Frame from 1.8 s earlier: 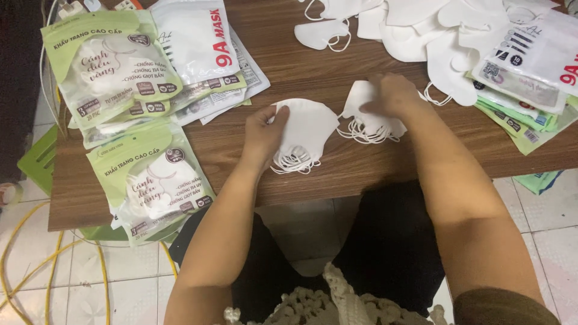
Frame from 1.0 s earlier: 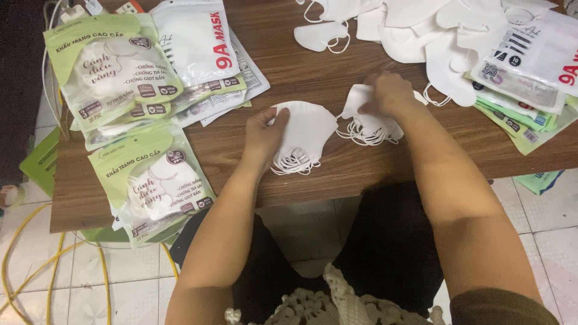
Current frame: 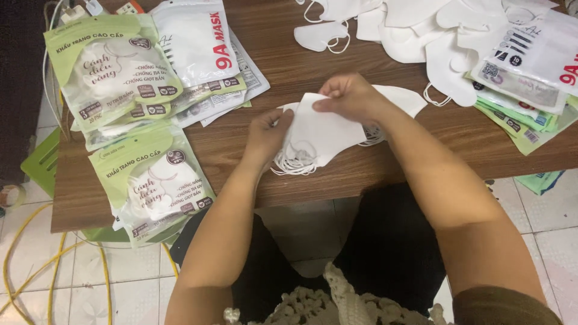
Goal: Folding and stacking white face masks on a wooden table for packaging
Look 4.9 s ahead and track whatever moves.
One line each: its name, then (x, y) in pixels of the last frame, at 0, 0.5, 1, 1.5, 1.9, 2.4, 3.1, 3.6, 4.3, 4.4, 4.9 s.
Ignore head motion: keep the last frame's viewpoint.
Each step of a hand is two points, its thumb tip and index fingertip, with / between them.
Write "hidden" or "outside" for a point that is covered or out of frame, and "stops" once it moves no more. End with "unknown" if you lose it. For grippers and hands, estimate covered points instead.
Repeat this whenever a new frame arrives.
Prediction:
stack of white folded masks: (294, 144) (299, 149) (303, 142) (304, 142) (303, 141) (302, 139) (302, 144) (305, 139) stops
white folded face mask: (323, 131) (321, 141) (312, 133) (313, 133) (312, 132) (305, 130) hidden hidden hidden hidden hidden
white folded face mask: (397, 102) (397, 102) (397, 102) (380, 114) (377, 113) (361, 109) (316, 135) (313, 129) (316, 132) stops
left hand: (292, 113)/(298, 113) (301, 119)/(305, 118) (295, 114)/(301, 114) (296, 114)/(301, 114) (296, 113)/(302, 112) (290, 113)/(295, 113) (301, 116)/(304, 116) (296, 117)/(298, 116) (290, 123)/(287, 91) (292, 122)/(295, 96) (292, 124)/(300, 115)
right hand: (317, 107)/(320, 99) (305, 121)/(307, 114) (364, 111)/(374, 92) (362, 113)/(371, 93) (362, 104)/(369, 94) (344, 97)/(345, 91) (305, 111)/(307, 107) (361, 113)/(368, 92) (362, 113)/(372, 87) (363, 112)/(374, 85) (360, 108)/(365, 93)

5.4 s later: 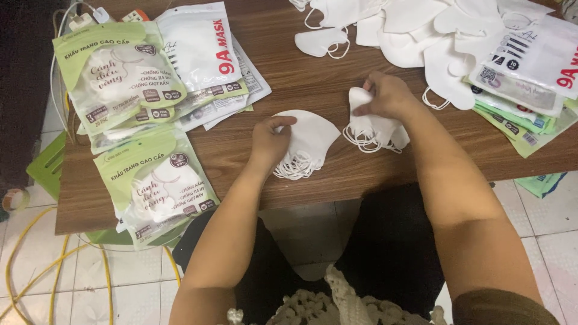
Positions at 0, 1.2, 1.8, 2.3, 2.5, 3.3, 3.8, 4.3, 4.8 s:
stack of white folded masks: (305, 144) (298, 148) (302, 142) (301, 140) (302, 140) (307, 140) (304, 135) (296, 130) (297, 132)
white folded face mask: (372, 117) (318, 131) (312, 132) (304, 134) (303, 134) (312, 135) (307, 126) (296, 118) (297, 121)
white folded face mask: hidden (389, 113) (389, 113) (389, 113) (389, 113) (389, 113) (389, 113) (389, 113) (360, 116)
left hand: (288, 128)/(296, 120) (291, 110)/(299, 119) (289, 111)/(297, 122) (283, 103)/(294, 120) (284, 112)/(292, 119) (285, 108)/(296, 117) (282, 108)/(288, 108) (271, 105)/(279, 105) (272, 105)/(279, 106)
right hand: (358, 114)/(366, 94) (315, 113)/(313, 102) (305, 110)/(304, 101) (299, 109)/(299, 101) (302, 107)/(301, 100) (302, 115)/(301, 105) (314, 96)/(316, 90) (368, 121)/(380, 99) (354, 105)/(359, 90)

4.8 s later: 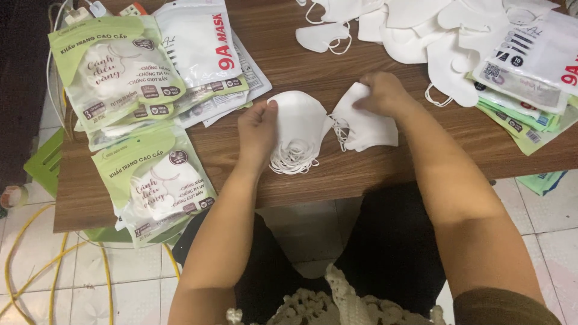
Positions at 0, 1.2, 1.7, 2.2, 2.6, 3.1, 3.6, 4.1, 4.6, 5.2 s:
stack of white folded masks: (297, 130) (302, 143) (302, 130) (302, 130) (301, 128) (295, 135) (300, 132) (300, 139) (305, 131) (304, 131)
white folded face mask: (363, 116) (326, 137) (305, 120) (300, 126) (292, 121) (286, 119) (296, 124) hidden hidden hidden
white folded face mask: hidden hidden (367, 125) (366, 124) (354, 82) (332, 124) (354, 131) (320, 131) (313, 118) (309, 122)
white folded face mask: hidden hidden hidden hidden (363, 132) (363, 132) (363, 132) (363, 132) (363, 132) (357, 118)
left hand: (272, 102)/(279, 103) (300, 114)/(305, 110) (277, 104)/(284, 100) (279, 104)/(286, 101) (273, 104)/(281, 106) (291, 105)/(295, 101) (284, 104)/(288, 100) (290, 107)/(298, 105) (286, 104)/(291, 100) (286, 106)/(290, 102)
right hand: (355, 102)/(360, 87) (309, 118)/(310, 108) (361, 114)/(373, 96) (372, 107)/(375, 96) (370, 55)/(371, 53) (325, 96)/(322, 92) (326, 102)/(325, 94) (310, 105)/(310, 99) (339, 79)/(343, 79) (359, 114)/(373, 95)

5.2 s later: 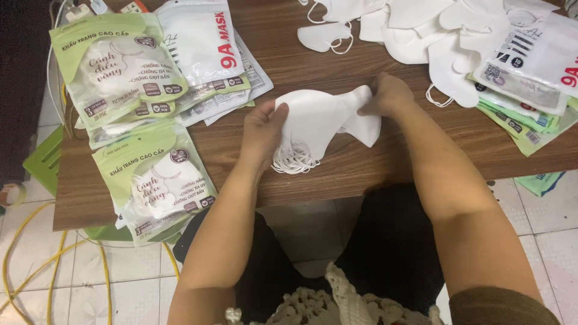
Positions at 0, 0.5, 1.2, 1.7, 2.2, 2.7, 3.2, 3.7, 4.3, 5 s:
stack of white folded masks: (305, 129) (302, 128) (299, 132) (308, 133) (306, 131) (315, 130) (279, 97) (293, 115) (298, 118) (291, 120)
stack of white folded masks: hidden hidden hidden hidden hidden hidden (306, 140) (304, 151) (366, 100) (370, 101)
white folded face mask: (359, 116) (354, 87) (326, 119) (316, 126) (311, 122) (327, 123) (285, 86) (295, 105) (301, 110) hidden
white folded face mask: hidden hidden hidden hidden hidden hidden hidden hidden (371, 93) (331, 123)
left hand: (288, 104)/(291, 100) (280, 104)/(289, 102) (290, 105)/(294, 99) (292, 106)/(299, 102) (291, 108)/(293, 100) (289, 107)/(291, 93) (254, 94)/(235, 69) (268, 106)/(266, 93) (282, 114)/(284, 103) (296, 110)/(294, 105)
right hand: (360, 113)/(374, 95) (373, 69)/(379, 68) (321, 97)/(320, 85) (314, 92)/(312, 86) (314, 93)/(313, 86) (317, 104)/(318, 96) (320, 83)/(319, 82) (317, 125)/(317, 114) (367, 106)/(377, 66) (330, 109)/(326, 97)

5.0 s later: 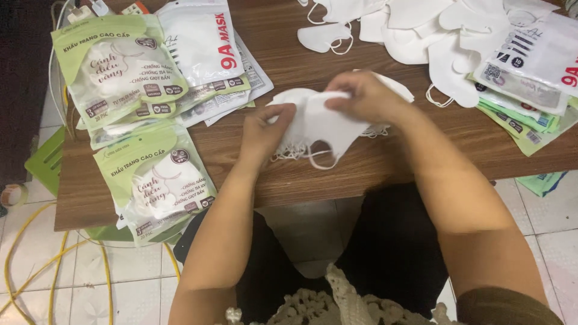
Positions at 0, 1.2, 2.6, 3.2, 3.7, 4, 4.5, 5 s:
stack of white folded masks: (291, 122) (303, 129) stops
white folded face mask: (331, 125) (309, 127) hidden hidden hidden hidden hidden hidden
white folded face mask: hidden (372, 95) (306, 124) stops
right hand: (330, 111)/(326, 98) (360, 101)/(379, 71) (357, 102)/(368, 74) (360, 102)/(374, 80) (361, 102)/(371, 86) stops

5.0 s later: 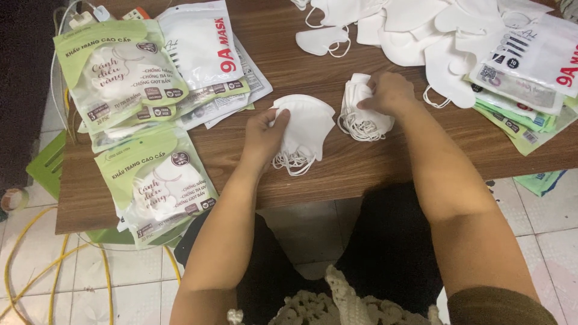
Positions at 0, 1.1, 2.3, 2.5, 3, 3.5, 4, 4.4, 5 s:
stack of white folded masks: (303, 130) (301, 145) (302, 135) (302, 135) (303, 134) (302, 135) (299, 138) (311, 150) (299, 139)
white folded face mask: (367, 101) (318, 138) (307, 127) (307, 127) (307, 126) (307, 126) (304, 130) (315, 142) (302, 133)
white folded face mask: hidden (374, 94) (374, 94) (373, 91) (373, 92) (373, 92) (373, 92) (373, 93) (372, 75)
left hand: (290, 112)/(294, 113) (300, 114)/(303, 118) (286, 110)/(289, 112) (288, 111)/(291, 112) (288, 110)/(291, 112) (287, 111)/(291, 112) (290, 116)/(294, 119) (297, 126)/(291, 141) (284, 120)/(284, 120)
right hand: (361, 104)/(369, 90) (300, 131)/(307, 120) (360, 113)/(368, 78) (375, 84)/(380, 69) (377, 96)/(388, 76) (376, 96)/(390, 77) (378, 97)/(393, 83) (389, 90)/(387, 79) (397, 57)/(399, 52)

